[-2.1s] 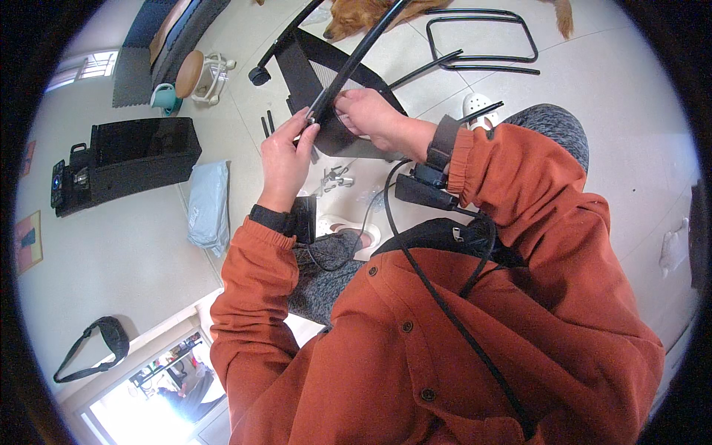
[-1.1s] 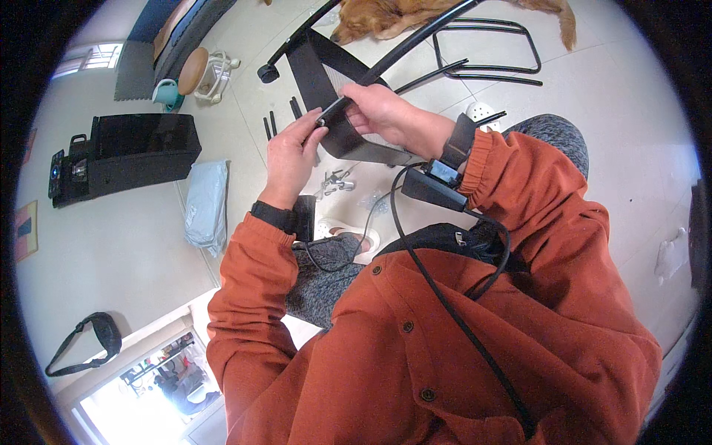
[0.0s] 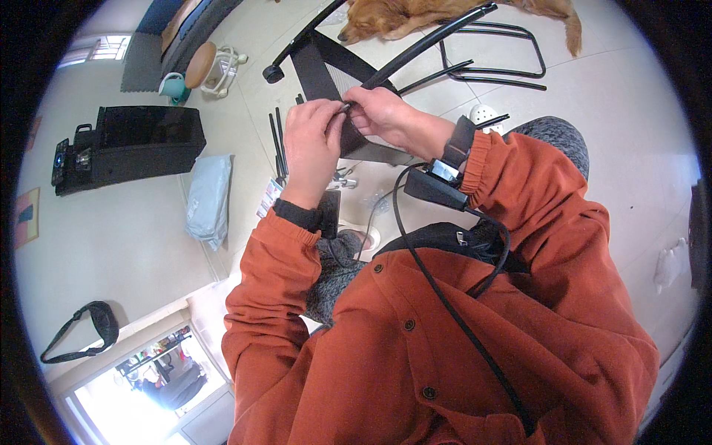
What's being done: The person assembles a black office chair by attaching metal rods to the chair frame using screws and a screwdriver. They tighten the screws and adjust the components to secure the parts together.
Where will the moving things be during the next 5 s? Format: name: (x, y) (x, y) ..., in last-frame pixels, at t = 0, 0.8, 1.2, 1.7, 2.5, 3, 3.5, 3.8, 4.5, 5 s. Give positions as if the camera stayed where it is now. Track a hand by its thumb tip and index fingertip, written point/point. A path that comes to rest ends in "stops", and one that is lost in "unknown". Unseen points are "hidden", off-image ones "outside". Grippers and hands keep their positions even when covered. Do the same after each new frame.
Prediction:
black chair frame with rods and casters: (343, 91) (336, 85) (337, 93) (343, 97) (339, 98) (339, 101) (340, 98) (350, 97) (335, 104) (337, 133)
small screwdriver: hidden hidden (316, 121) hidden hidden (315, 126) (311, 138) (309, 144) (305, 157) (229, 188)
left hand: (340, 115)/(339, 107) (369, 122)/(357, 105) (336, 112)/(315, 114) (343, 108)/(317, 116) (344, 109)/(321, 113) (327, 128)/(317, 112) (324, 111)/(317, 117) (322, 115)/(318, 119) (290, 145)/(293, 140) (228, 200)/(247, 193)
right hand: (344, 96)/(351, 106) (349, 90)/(348, 103) (344, 91)/(345, 105) (340, 96)/(340, 110) (343, 92)/(343, 106) (340, 89)/(354, 101) (341, 96)/(349, 107) (339, 97)/(348, 110) (344, 95)/(351, 107) (358, 76)/(359, 84)

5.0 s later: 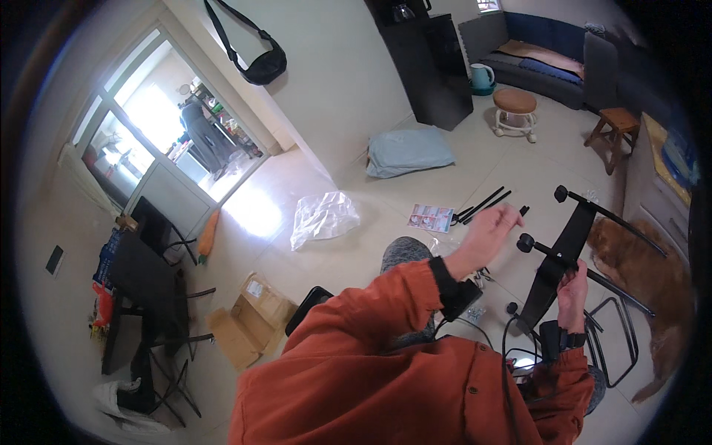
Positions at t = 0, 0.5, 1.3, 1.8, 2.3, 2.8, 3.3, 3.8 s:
small screwdriver: (522, 211) (405, 308) hidden hidden hidden hidden hidden hidden
left hand: (517, 214)/(518, 224) (408, 310)/(438, 271) (309, 299)/(314, 280) (234, 268)/(252, 255) (352, 197)/(361, 195) (292, 240)/(303, 235) (222, 297)/(226, 287) (465, 307)/(465, 292)
right hand: (579, 259)/(574, 262) (567, 263)/(566, 264) (556, 271)/(551, 267) (613, 285)/(614, 278) unknown

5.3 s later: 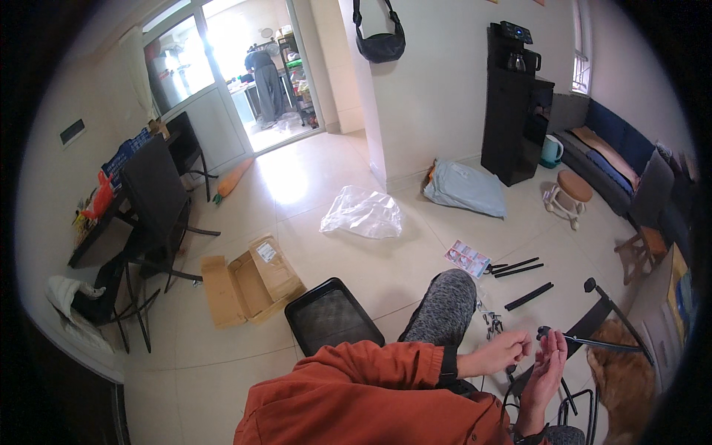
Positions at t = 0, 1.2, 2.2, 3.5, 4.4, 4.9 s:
small screwdriver: (512, 367) (520, 363) (519, 362) (548, 324) (552, 314) (558, 317)
small silver wrench: hidden (545, 366) (539, 357) (562, 354) (552, 348) (557, 347)
left hand: (522, 348)/(529, 350) (534, 367)/(528, 368) (533, 353)/(526, 359) (549, 334)/(558, 324) (554, 323)/(561, 320) (559, 328)/(567, 324)
right hand: (559, 351)/(558, 333) (548, 355)/(551, 335) (552, 353)/(540, 352) (558, 349)/(561, 346) (548, 343)/(553, 336) (560, 346)/(556, 337)

